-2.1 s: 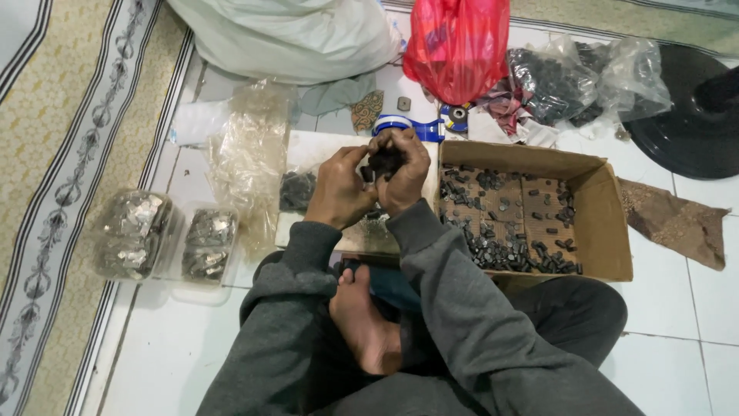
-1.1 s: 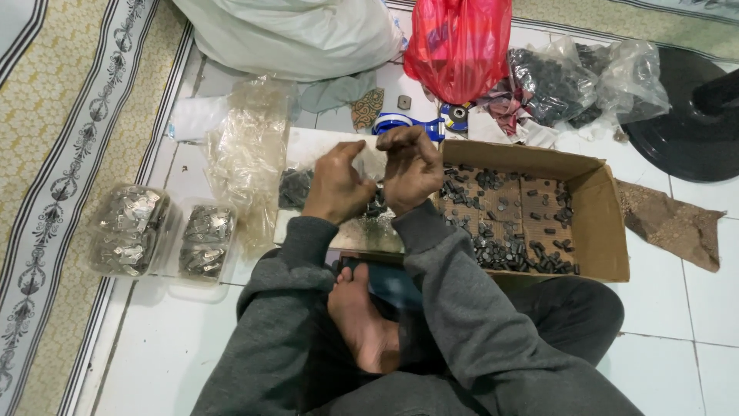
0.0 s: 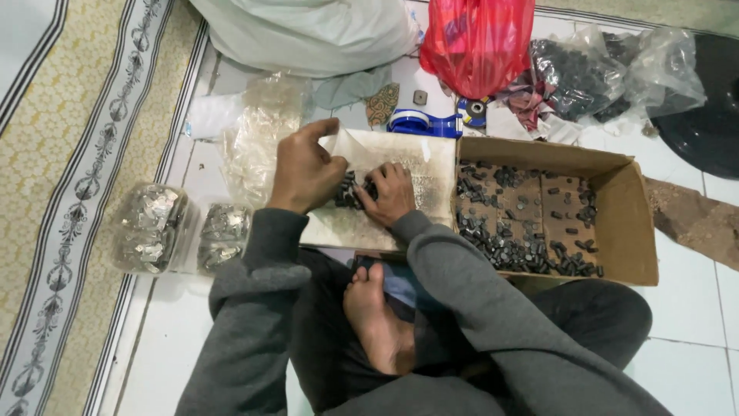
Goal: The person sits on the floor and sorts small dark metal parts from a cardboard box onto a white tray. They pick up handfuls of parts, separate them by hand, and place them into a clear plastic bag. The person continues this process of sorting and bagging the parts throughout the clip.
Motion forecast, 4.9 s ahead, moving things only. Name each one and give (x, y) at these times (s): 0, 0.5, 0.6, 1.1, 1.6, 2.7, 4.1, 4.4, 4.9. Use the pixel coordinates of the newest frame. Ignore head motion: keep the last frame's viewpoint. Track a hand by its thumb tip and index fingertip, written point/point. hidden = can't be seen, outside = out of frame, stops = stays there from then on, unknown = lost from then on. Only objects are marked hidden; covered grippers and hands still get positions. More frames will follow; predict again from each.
clear plastic bag of dark metal parts: (342, 156) (302, 187) (302, 185) (308, 184) (311, 188) (300, 183) (305, 188) (317, 187) (317, 190)
handful of small dark metal parts: (371, 186) (402, 176) (409, 174) (444, 163) (402, 163) hidden hidden hidden hidden
handful of small dark metal parts: hidden hidden hidden (390, 194) (390, 194) (390, 194) (411, 176) (421, 180) (412, 166)
left hand: (333, 162)/(337, 126) (355, 176)/(359, 141) (359, 179)/(363, 144) (371, 185)/(373, 148) (378, 186)/(376, 146) (354, 175)/(353, 136) (368, 184)/(371, 149) (381, 188)/(387, 152) (385, 189)/(388, 150)
right hand: (357, 188)/(369, 181) (401, 151)/(404, 167) (420, 146)/(421, 164) (453, 140)/(442, 148) (408, 143)/(408, 145) (435, 137)/(418, 130) (418, 150)/(407, 165) (430, 152)/(421, 168) (424, 120)/(412, 146)

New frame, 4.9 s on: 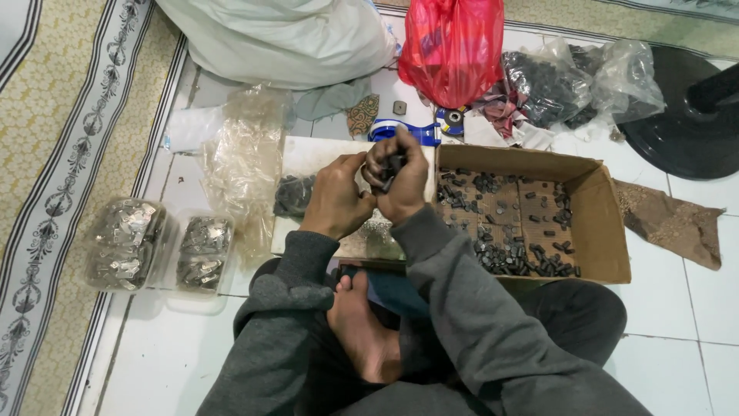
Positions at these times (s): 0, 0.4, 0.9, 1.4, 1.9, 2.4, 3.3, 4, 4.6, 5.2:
clear plastic bag of dark metal parts: (298, 195) (299, 195) (300, 194) (300, 194) (299, 194) (283, 170) (320, 163) (332, 171) (305, 192) (306, 195)
handful of small dark metal parts: hidden hidden hidden hidden hidden (334, 198) (368, 194) (380, 188) (388, 183) (418, 169)
left hand: (365, 193)/(368, 154) (371, 194)/(369, 156) (370, 194)/(367, 157) (370, 195)/(367, 156) (370, 194)/(367, 156) (268, 145)/(268, 112) (313, 168)/(316, 133) (323, 179)/(327, 147) (370, 204)/(371, 174) (372, 207)/(375, 175)
right hand: (402, 124)/(390, 150) (388, 132)/(388, 154) (387, 143)/(392, 164) (399, 161)/(384, 158) (399, 156)/(380, 161) (352, 211)/(358, 187) (357, 210)/(357, 203) (337, 195)/(342, 188) (376, 176)/(383, 183) (441, 145)/(419, 153)

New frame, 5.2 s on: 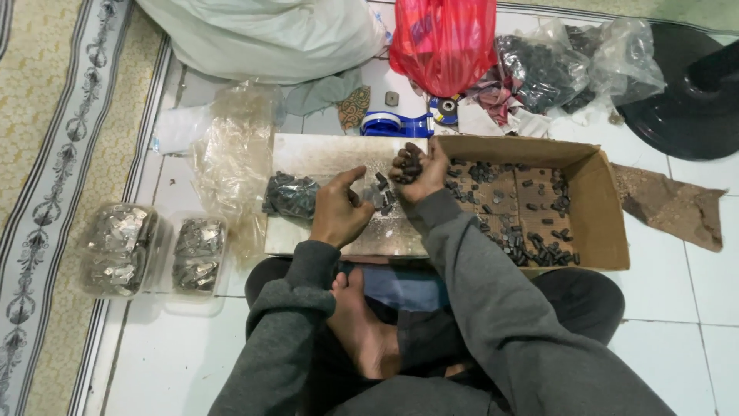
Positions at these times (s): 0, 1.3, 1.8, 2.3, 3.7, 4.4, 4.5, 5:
clear plastic bag of dark metal parts: (296, 196) (295, 195) (269, 196) (284, 184) (285, 185) (295, 194) stops
handful of small dark metal parts: (410, 164) (377, 172) hidden hidden hidden hidden hidden hidden
handful of small dark metal parts: (383, 196) (383, 196) (383, 196) (383, 196) hidden (412, 174) (420, 163) (380, 164)
left hand: (364, 206)/(365, 172) (366, 195)/(361, 160) (341, 174)/(326, 151) (244, 164)/(208, 121) (257, 156)/(270, 155) (362, 176)/(360, 155) (371, 179)/(364, 158) (379, 180)/(369, 156)
right hand: (432, 138)/(410, 148) (403, 162)/(370, 157) (344, 172)/(346, 167) (288, 144)/(287, 146) (357, 197)/(364, 195) (411, 152)/(401, 154) (422, 138)/(414, 144) (382, 139)/(385, 143)

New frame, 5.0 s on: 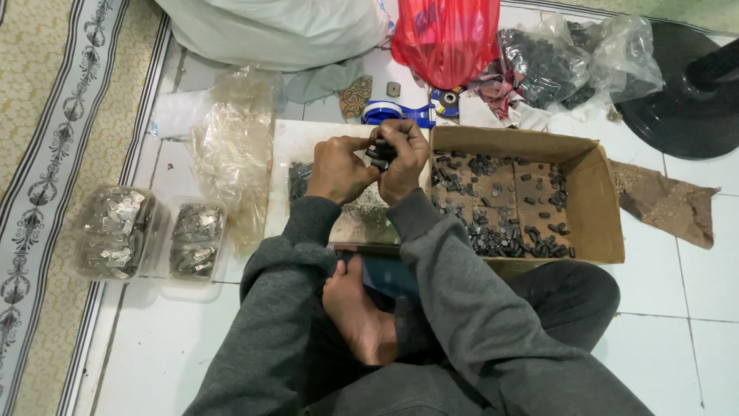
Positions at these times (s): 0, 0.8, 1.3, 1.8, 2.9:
clear plastic bag of dark metal parts: (301, 179) (301, 179) (298, 178) (317, 165) (335, 179)
left hand: (381, 167)/(371, 143) (380, 172)/(367, 145) (367, 170)/(366, 145) (288, 121)/(286, 92) (336, 143)/(278, 114)
right hand: (385, 125)/(388, 130) (399, 148)/(384, 137) (385, 162)/(383, 135) (335, 118)/(334, 133) (365, 139)/(364, 143)

